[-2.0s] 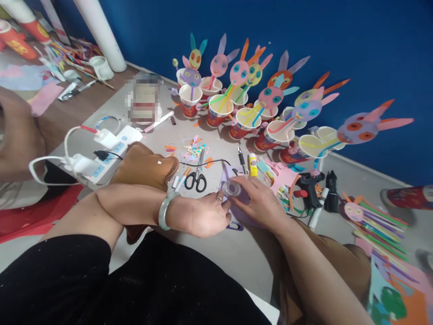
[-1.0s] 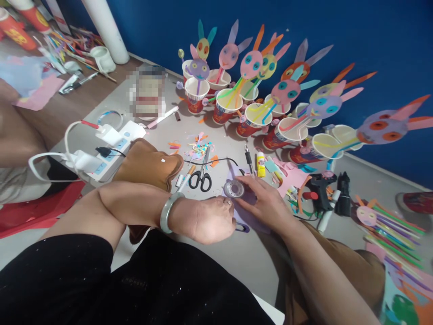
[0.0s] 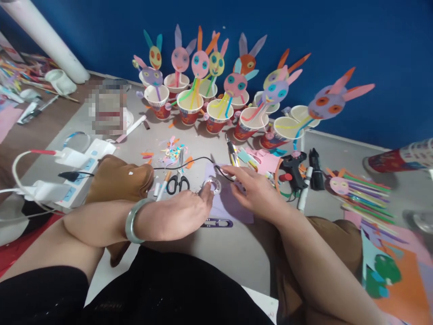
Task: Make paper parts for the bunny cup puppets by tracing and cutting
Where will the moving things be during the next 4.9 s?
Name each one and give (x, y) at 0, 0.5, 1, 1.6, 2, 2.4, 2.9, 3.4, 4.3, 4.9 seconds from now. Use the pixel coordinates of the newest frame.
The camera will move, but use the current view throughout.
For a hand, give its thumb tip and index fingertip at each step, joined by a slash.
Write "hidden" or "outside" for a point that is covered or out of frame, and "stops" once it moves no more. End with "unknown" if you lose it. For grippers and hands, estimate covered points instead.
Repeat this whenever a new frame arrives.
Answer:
black and white pen: (229, 178) (266, 155) (233, 176) (235, 179) stops
left hand: (192, 207)/(213, 194) (188, 211)/(216, 196) (189, 213)/(209, 196) (189, 216)/(211, 196) (187, 216)/(209, 196) (190, 215)/(209, 200) (190, 214)/(210, 197) (191, 215)/(210, 197) (198, 214)/(212, 197) (203, 212)/(212, 197)
right hand: (234, 183)/(219, 167) (261, 169)/(253, 144) (244, 200)/(226, 196) (244, 205)/(220, 190) (244, 207)/(220, 191) (246, 207)/(222, 193) (247, 206)/(222, 194) (247, 206)/(221, 195) (245, 203)/(218, 192) (245, 203)/(217, 189)

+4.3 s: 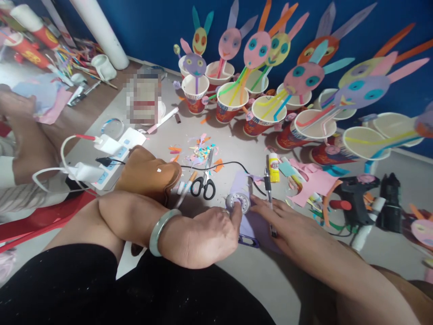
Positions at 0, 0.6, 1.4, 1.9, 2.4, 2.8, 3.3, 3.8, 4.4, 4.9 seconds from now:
black and white pen: (269, 198) (269, 196) (267, 198) (266, 198) (266, 198) (266, 198) (267, 198) (267, 197) (279, 179) (236, 174)
right hand: (280, 226)/(247, 205) (279, 226)/(246, 202) (277, 228)/(250, 206) (277, 228)/(251, 206) (276, 228)/(250, 204) (277, 228)/(251, 204) (278, 228)/(251, 204) (281, 226)/(251, 203) (265, 176)/(255, 176) (226, 173)/(236, 184)

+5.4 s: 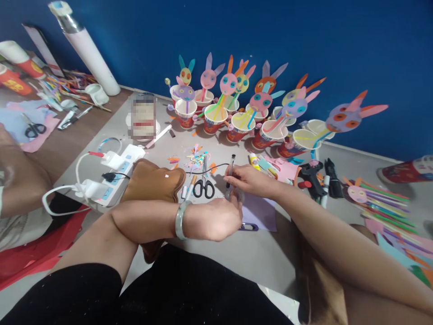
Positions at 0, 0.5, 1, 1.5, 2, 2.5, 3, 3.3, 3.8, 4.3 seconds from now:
black and white pen: (231, 174) (238, 171) (248, 171) (258, 177) (270, 199) (271, 217) (266, 227) (266, 229) (259, 213) (260, 215)
left hand: (219, 216)/(242, 199) (221, 217)/(241, 201) (224, 218)/(240, 201) (223, 219)/(240, 201) (225, 221)/(238, 202) (227, 220)/(236, 204) (227, 221)/(234, 210) (227, 221)/(234, 211) (229, 221)/(230, 213) (237, 193)/(241, 194)
right hand: (223, 177)/(226, 182) (229, 176)/(233, 180) (236, 175)/(239, 181) (245, 178)/(249, 191) (252, 193)/(255, 199) (255, 207)/(257, 212) (252, 215)/(252, 218) (252, 218)/(252, 219) (250, 210)/(241, 201) (249, 211)/(240, 201)

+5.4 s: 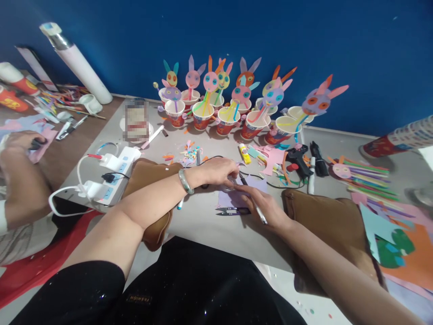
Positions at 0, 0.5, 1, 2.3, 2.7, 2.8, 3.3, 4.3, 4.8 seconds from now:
black and white pen: (253, 198) (232, 221) (219, 204) (233, 215) (248, 213) (249, 211) (243, 217) (232, 214) (245, 215)
right hand: (244, 196)/(235, 186) (228, 211)/(221, 210) (222, 198)/(217, 198) (232, 208)/(227, 211) (244, 207)/(237, 211) (246, 205)/(239, 208) (240, 209)/(230, 210) (228, 206)/(221, 206) (243, 208)/(233, 209)

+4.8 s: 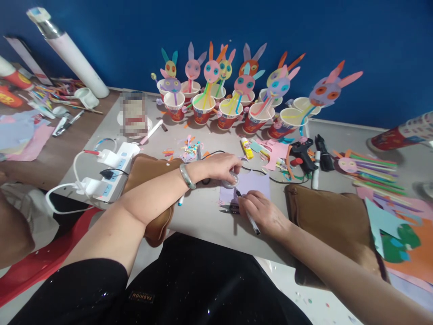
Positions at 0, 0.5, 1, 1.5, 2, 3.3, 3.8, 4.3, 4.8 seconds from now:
clear round plastic lid: (229, 181) (229, 181) (230, 181) (230, 181) (229, 180) (250, 166) (243, 174) (246, 174) (248, 173)
black and white pen: (247, 211) (246, 208) (230, 209) (230, 207) (254, 213) (279, 165) (261, 170) (261, 169) (260, 166)
left hand: (232, 182)/(235, 175) (232, 181)/(235, 175) (231, 181)/(235, 175) (232, 181)/(235, 175) (232, 182)/(235, 175) (241, 148)/(237, 149) (254, 163)/(234, 169) (237, 171)/(233, 173) (225, 171)/(230, 172)
right hand: (245, 204)/(234, 205) (245, 201)/(236, 203) (227, 201)/(220, 203) (226, 200)/(222, 205) (247, 202)/(238, 202) (257, 165)/(268, 162) (241, 178)/(252, 168) (241, 179)/(250, 168) (250, 181)/(252, 169)

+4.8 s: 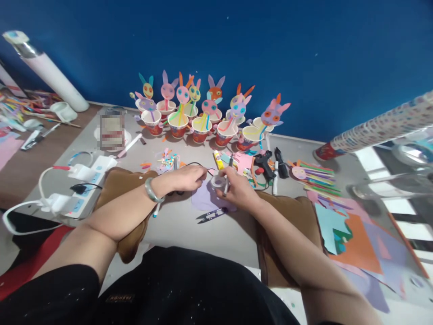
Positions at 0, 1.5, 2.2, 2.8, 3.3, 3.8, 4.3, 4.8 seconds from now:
clear round plastic lid: (219, 182) (250, 187) (247, 181) (225, 186) (214, 189) (213, 189) stops
black and white pen: (228, 176) (263, 188) (259, 180) (242, 183) (227, 186) (230, 184) (229, 184) (258, 182)
lavender paper sheet: (208, 198) (208, 198) (212, 190) (204, 187) (198, 182) stops
left hand: (199, 182)/(204, 182) (198, 181)/(197, 183) (198, 223)/(216, 211) (193, 221)/(214, 212) (193, 221)/(209, 214) (192, 219)/(205, 214) (191, 220)/(205, 213) (190, 221)/(201, 215)
right hand: (220, 190)/(222, 179) (252, 192)/(254, 184) (245, 184)/(251, 180) (228, 192)/(229, 182) (218, 197)/(214, 184) (218, 195)/(218, 185) (218, 194)/(218, 185) (243, 174)/(249, 174)

